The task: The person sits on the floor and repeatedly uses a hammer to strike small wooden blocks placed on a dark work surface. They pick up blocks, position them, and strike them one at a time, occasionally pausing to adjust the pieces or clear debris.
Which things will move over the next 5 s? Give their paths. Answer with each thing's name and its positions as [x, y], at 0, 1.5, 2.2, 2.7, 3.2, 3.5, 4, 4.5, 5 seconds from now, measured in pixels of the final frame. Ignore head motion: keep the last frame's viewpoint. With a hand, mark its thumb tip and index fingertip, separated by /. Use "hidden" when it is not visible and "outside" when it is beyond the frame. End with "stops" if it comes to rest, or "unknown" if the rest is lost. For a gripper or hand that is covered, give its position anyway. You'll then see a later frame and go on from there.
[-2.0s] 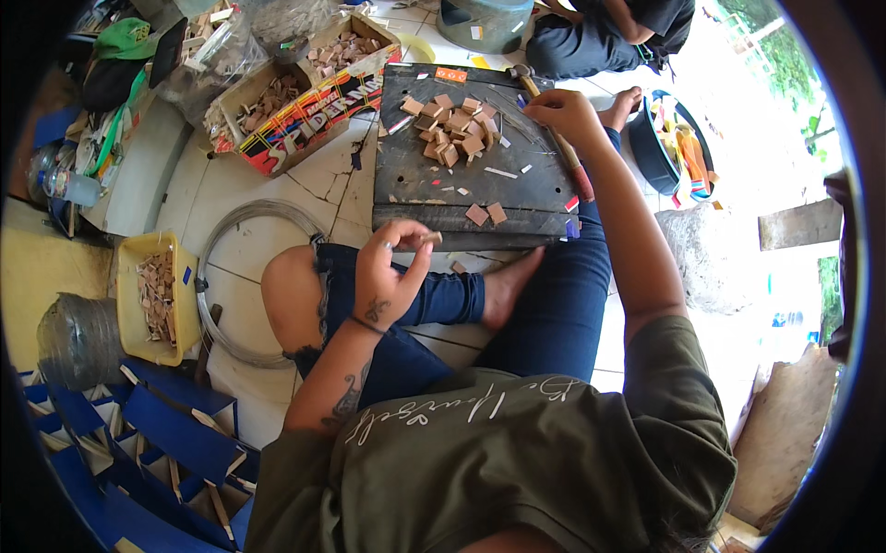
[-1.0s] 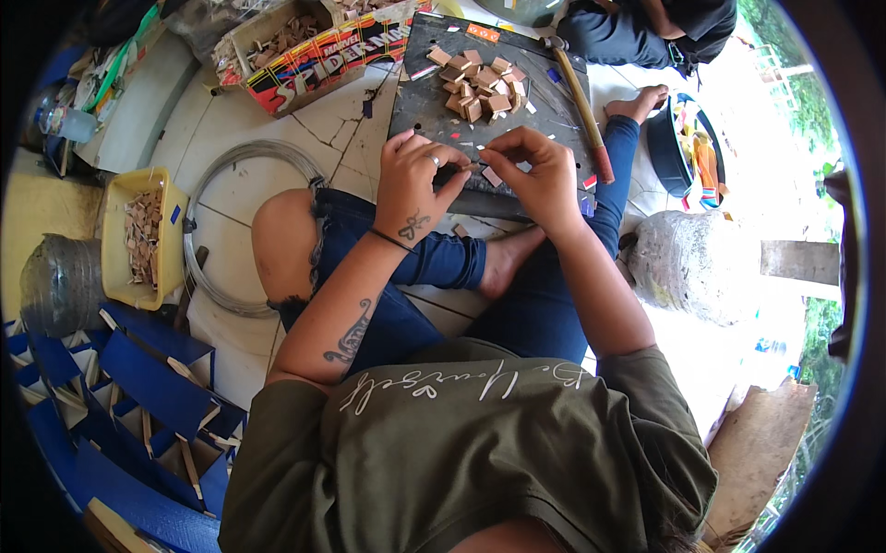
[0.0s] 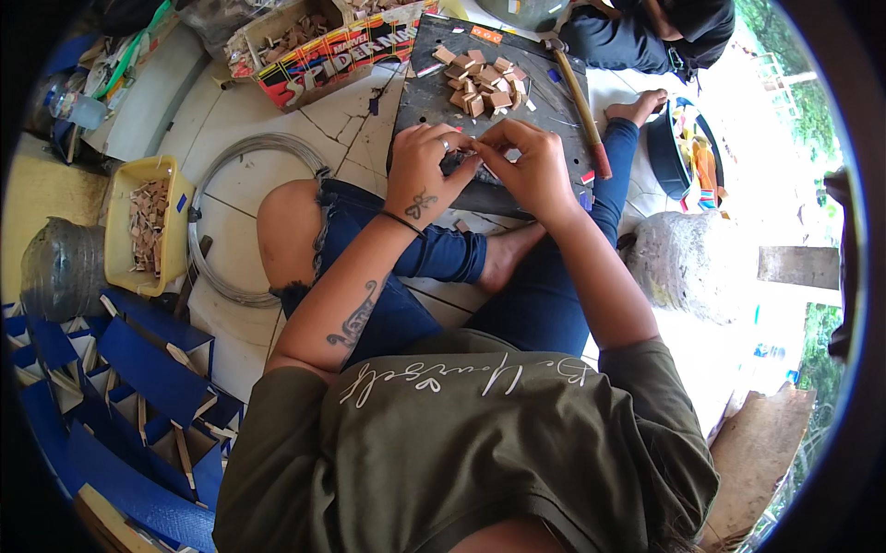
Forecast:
wooden-handled hammer: [581, 105] [554, 205] [553, 203] [560, 197] [547, 204] [549, 201] [589, 99] [578, 96] [578, 96]
small wooden block: [469, 149] [478, 144] [475, 145] [477, 143] [477, 145] [478, 144] [291, 130] hidden hidden
left hand: [473, 157]/[467, 152] [475, 150]/[469, 151] [475, 150]/[468, 151] [473, 149]/[466, 150] [474, 149]/[466, 151] [474, 147]/[465, 150] [275, 129]/[275, 128] [146, 198]/[134, 199] [465, 105]/[462, 87]
right hand: [477, 149]/[484, 144] [584, 267]/[583, 215] [581, 265]/[580, 216] [582, 261]/[586, 212] [579, 261]/[580, 213] [579, 257]/[580, 210] [597, 128]/[601, 109] [555, 101]/[564, 84] [553, 91]/[557, 87]

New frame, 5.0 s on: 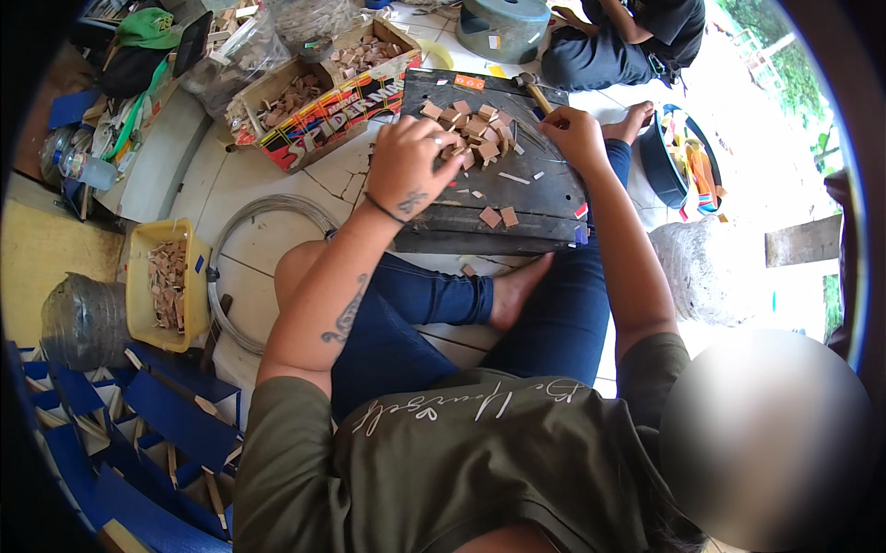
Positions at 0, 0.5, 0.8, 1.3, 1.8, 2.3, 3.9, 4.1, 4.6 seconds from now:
small wooden block: hidden [461, 167] [471, 198] [465, 212] stops
thin metal pin: hidden [542, 173] [510, 178] [478, 205] stops
left hand: [456, 159]/[451, 141] [467, 172]/[467, 165] [465, 200]/[465, 188] [463, 220]/[462, 210] stops
right hand: [540, 128]/[543, 122] [547, 151]/[541, 150] [517, 177]/[517, 176] [483, 199]/[489, 196] [480, 203]/[484, 199] [477, 206]/[481, 199] [479, 199]/[482, 193] stops

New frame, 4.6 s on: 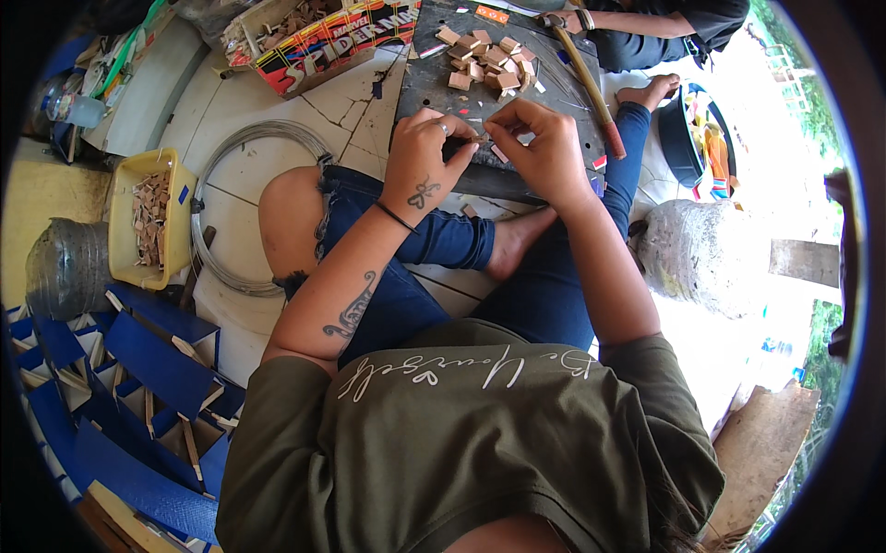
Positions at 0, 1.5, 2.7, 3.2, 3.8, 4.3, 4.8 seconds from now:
wooden-handled hammer: [590, 83] [579, 157] [602, 143] [589, 93] [606, 104] stops
small wooden block: [479, 140] [484, 127] [482, 129] [480, 134] [506, 148] stops
thin metal pin: [485, 134] hidden hidden hidden hidden [517, 146] [521, 150]
left hand: [472, 146]/[468, 138] [482, 129]/[474, 132] [479, 130]/[471, 131] [482, 135]/[475, 135] [510, 154]/[497, 158] [509, 144]/[510, 165] [507, 144]/[504, 168]
right hand: [491, 129]/[496, 123] [608, 222]/[605, 175] [617, 214]/[617, 178] [595, 130]/[607, 108] [511, 125]/[511, 117] [518, 119]/[512, 126] [528, 115]/[516, 132]

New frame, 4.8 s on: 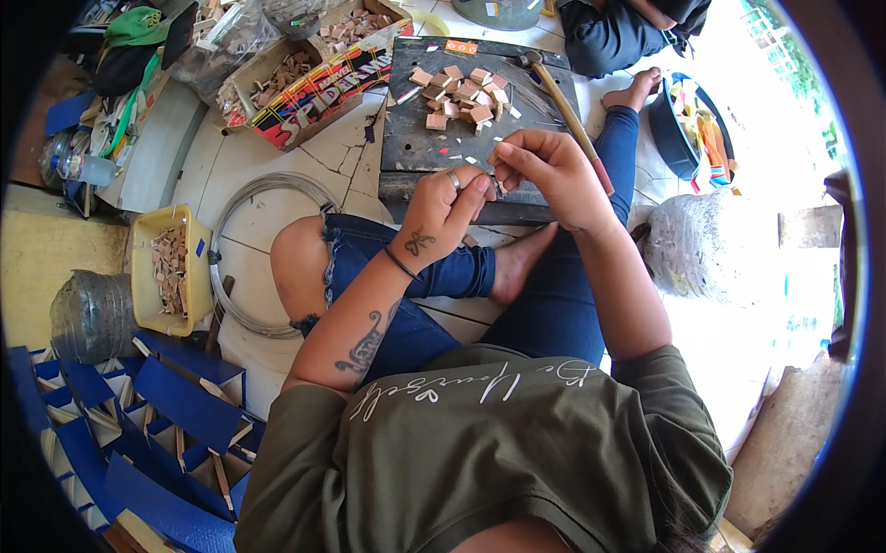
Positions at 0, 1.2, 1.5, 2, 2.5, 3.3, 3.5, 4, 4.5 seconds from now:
wooden-handled hammer: [574, 122] [576, 122] [557, 184] [548, 203] [566, 184] [543, 207] [550, 194] [542, 204] [540, 208]
small wooden block: [490, 181] [463, 162] stops
left hand: [484, 177]/[487, 199] [464, 164]/[458, 167] [463, 167]/[456, 167] [467, 169]/[459, 172] [463, 158]/[456, 163] [467, 162]/[460, 165] stops
right hand: [499, 147]/[492, 164] [592, 168]/[593, 142] [597, 246]/[586, 203] [596, 267]/[585, 218] [605, 258]/[598, 210] [595, 269]/[584, 222] stops

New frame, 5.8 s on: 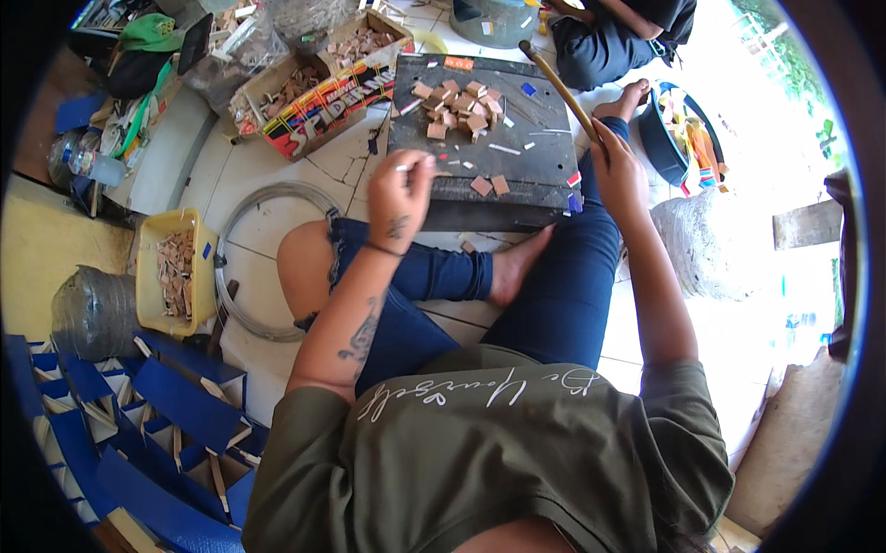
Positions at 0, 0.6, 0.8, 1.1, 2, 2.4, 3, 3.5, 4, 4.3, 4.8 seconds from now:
wooden-handled hammer: [576, 108] [549, 104] stops
small wooden block: [436, 131] [436, 131] [436, 131] [436, 131] [461, 182] stops
left hand: [420, 161]/[418, 161] [153, 281]/[149, 285] [188, 219]/[177, 211] [411, 144]/[409, 123] [457, 188]/[453, 178] [457, 185]/[461, 170] [462, 189]/[459, 180] stops
right hand: [596, 146]/[593, 120] [541, 119]/[547, 99] [528, 109]/[532, 104] [532, 106]/[536, 102] [481, 161]/[482, 154] [480, 161]/[484, 156] [475, 169]/[481, 165] [472, 173]/[478, 166] stops

